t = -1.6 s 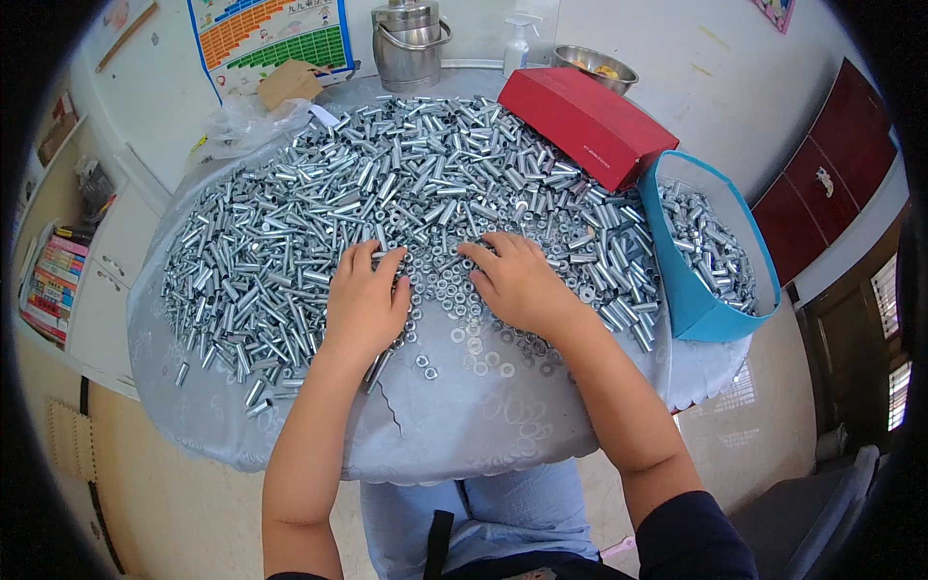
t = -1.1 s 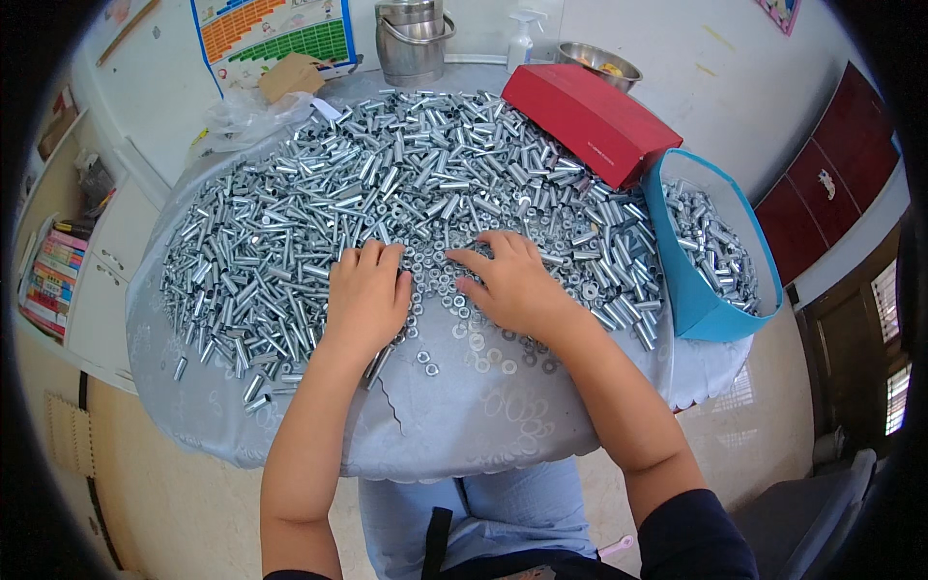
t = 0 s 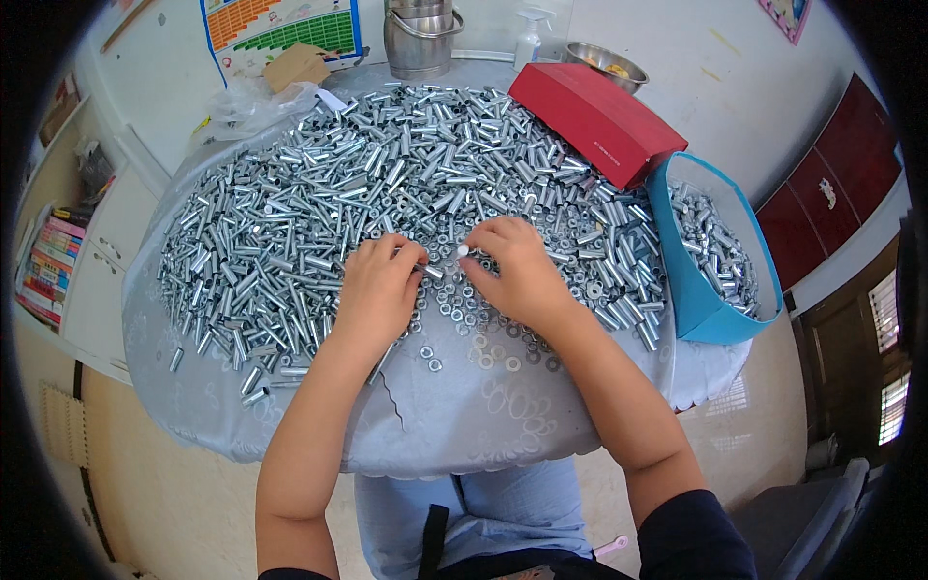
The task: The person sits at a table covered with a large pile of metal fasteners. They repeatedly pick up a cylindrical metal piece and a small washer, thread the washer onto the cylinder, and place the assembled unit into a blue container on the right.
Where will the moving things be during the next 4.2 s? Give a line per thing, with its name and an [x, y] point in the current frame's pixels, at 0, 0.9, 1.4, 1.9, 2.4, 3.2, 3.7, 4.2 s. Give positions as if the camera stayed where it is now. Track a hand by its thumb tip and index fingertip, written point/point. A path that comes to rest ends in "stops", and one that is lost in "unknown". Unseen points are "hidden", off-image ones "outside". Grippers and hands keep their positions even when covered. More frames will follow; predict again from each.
cylindrical metal sleeve: [431, 271] [431, 256] [448, 266] [450, 263] [443, 260] [442, 251] [428, 234] [416, 224]
metal bolt: [464, 251] [480, 218] [462, 236] [461, 235] [457, 244] [451, 242] [448, 241] [436, 222]
left hand: [413, 277]/[421, 260] [437, 268]/[432, 239] [455, 280]/[438, 233] [457, 280]/[438, 240] [449, 274]/[432, 237] [447, 264]/[450, 237] [401, 227]/[405, 223] [391, 220]/[398, 222]
right hand: [470, 264]/[472, 250] [473, 232]/[472, 214] [460, 251]/[457, 228] [459, 250]/[456, 235] [457, 251]/[455, 227] [487, 222]/[486, 214] [472, 267]/[471, 248] [465, 315]/[452, 300]

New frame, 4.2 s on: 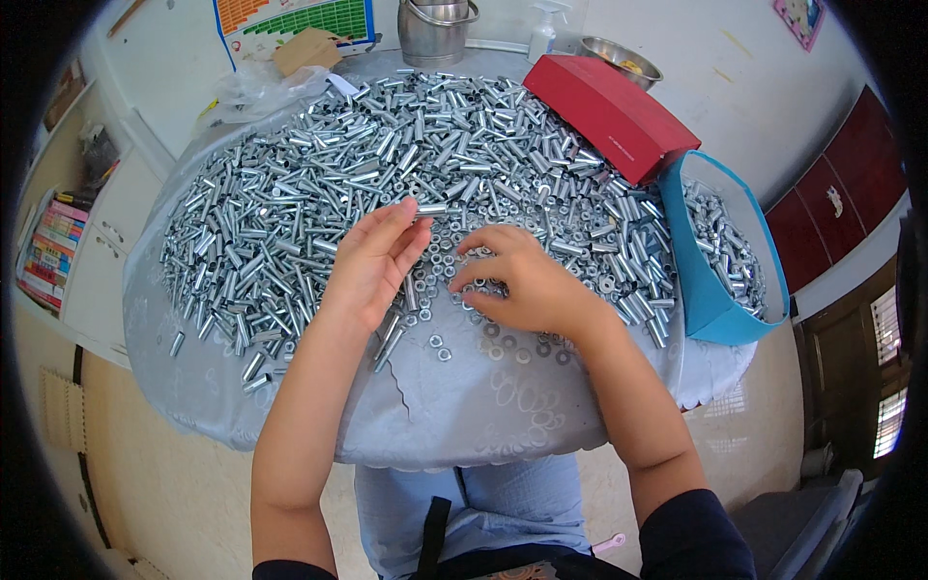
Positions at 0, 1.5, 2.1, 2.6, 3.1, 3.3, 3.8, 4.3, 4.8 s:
cylindrical metal sleeve: [429, 210] [434, 220] [446, 232] stops
metal bolt: [450, 209] [456, 221] [468, 235] [470, 231] [468, 230] [466, 230] stops
flat metal washer: hidden [470, 277] [475, 239] [481, 228] [479, 229] [476, 229] [470, 241] [467, 242] [464, 235]
left hand: [403, 205]/[411, 207] [411, 209]/[413, 214] [422, 211]/[422, 228] [423, 212]/[422, 230] [420, 212]/[420, 227] stops
right hand: [476, 304]/[463, 288] [483, 294]/[484, 281] [483, 250]/[489, 234] [487, 240]/[497, 227] [484, 239]/[494, 227] [483, 241]/[491, 228] [478, 249]/[483, 234] [478, 247]/[477, 238] [473, 244]/[472, 231]

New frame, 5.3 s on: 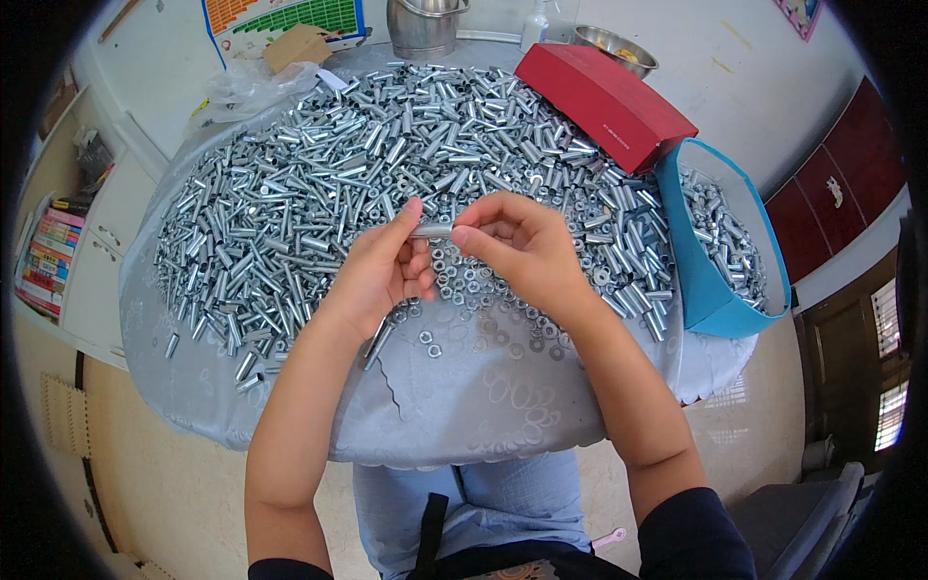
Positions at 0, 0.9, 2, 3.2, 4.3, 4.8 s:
cylindrical metal sleeve: [429, 231] [397, 217] [428, 236] [422, 232] [401, 222] [411, 226]
metal bolt: [450, 231] [410, 203] [450, 230] [442, 224] [417, 212] [427, 218]
flat metal washer: [452, 231] [407, 207] [441, 231] [434, 227] [411, 215] [422, 221]
small metal lock washer: hidden [463, 259] [458, 224] [448, 221] [414, 213] [425, 219]
left hand: [416, 203]/[421, 247] [391, 200]/[382, 249] [422, 211]/[403, 261] [416, 206]/[398, 258] [398, 199]/[386, 249] [405, 204]/[391, 252]
right hand: [461, 235]/[461, 226] [473, 266]/[474, 252] [471, 229]/[468, 217] [467, 237]/[458, 217] [492, 274]/[493, 253] [501, 285]/[496, 271]

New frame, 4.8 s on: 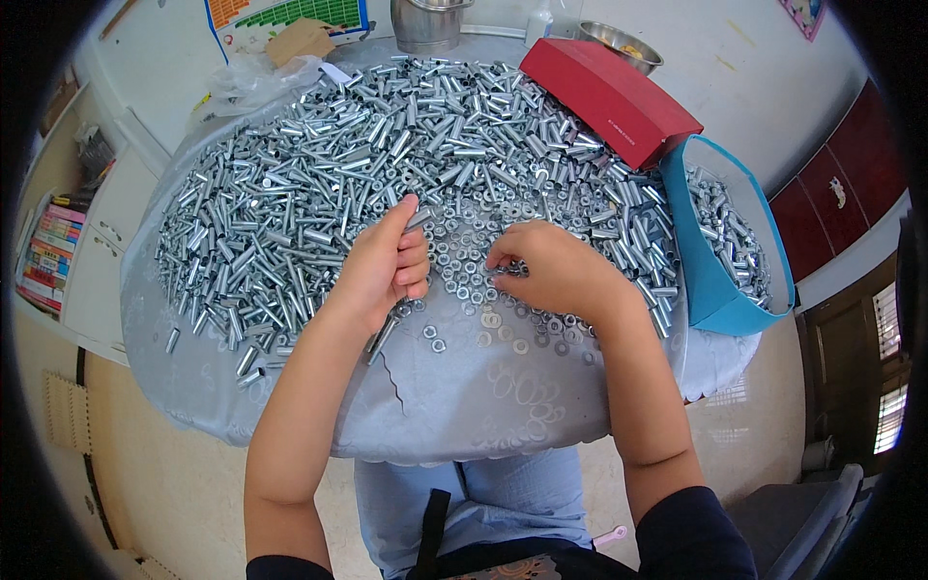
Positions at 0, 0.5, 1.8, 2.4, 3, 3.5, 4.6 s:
cylindrical metal sleeve: [416, 219] [418, 221] [433, 227] [434, 231] [435, 235] [440, 236] [446, 235]
metal bolt: [432, 210] [434, 212] [452, 223] [451, 228] [451, 233] hidden hidden
flat metal washer: [428, 213] [429, 215] [446, 224] [448, 229] [449, 233] hidden hidden
small metal lock washer: [431, 212] [432, 214] [449, 223] hidden hidden hidden hidden
metal hex nut: hidden [489, 269] [463, 221] [463, 223] [462, 230] hidden hidden
right hand: [507, 279]/[501, 265] [503, 268]/[497, 258] [475, 233]/[467, 214] [469, 233]/[465, 218] [459, 242]/[471, 247] [463, 235]/[478, 246] [471, 230]/[486, 254]

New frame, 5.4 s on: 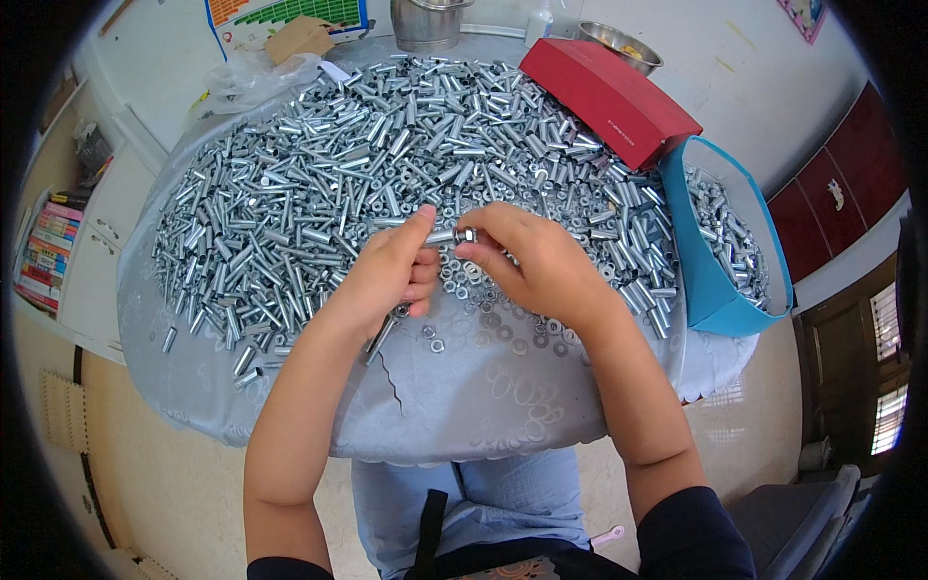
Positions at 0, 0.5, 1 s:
right hand: [468, 251]/[475, 237] [464, 238]/[476, 256] [467, 230]/[474, 256]

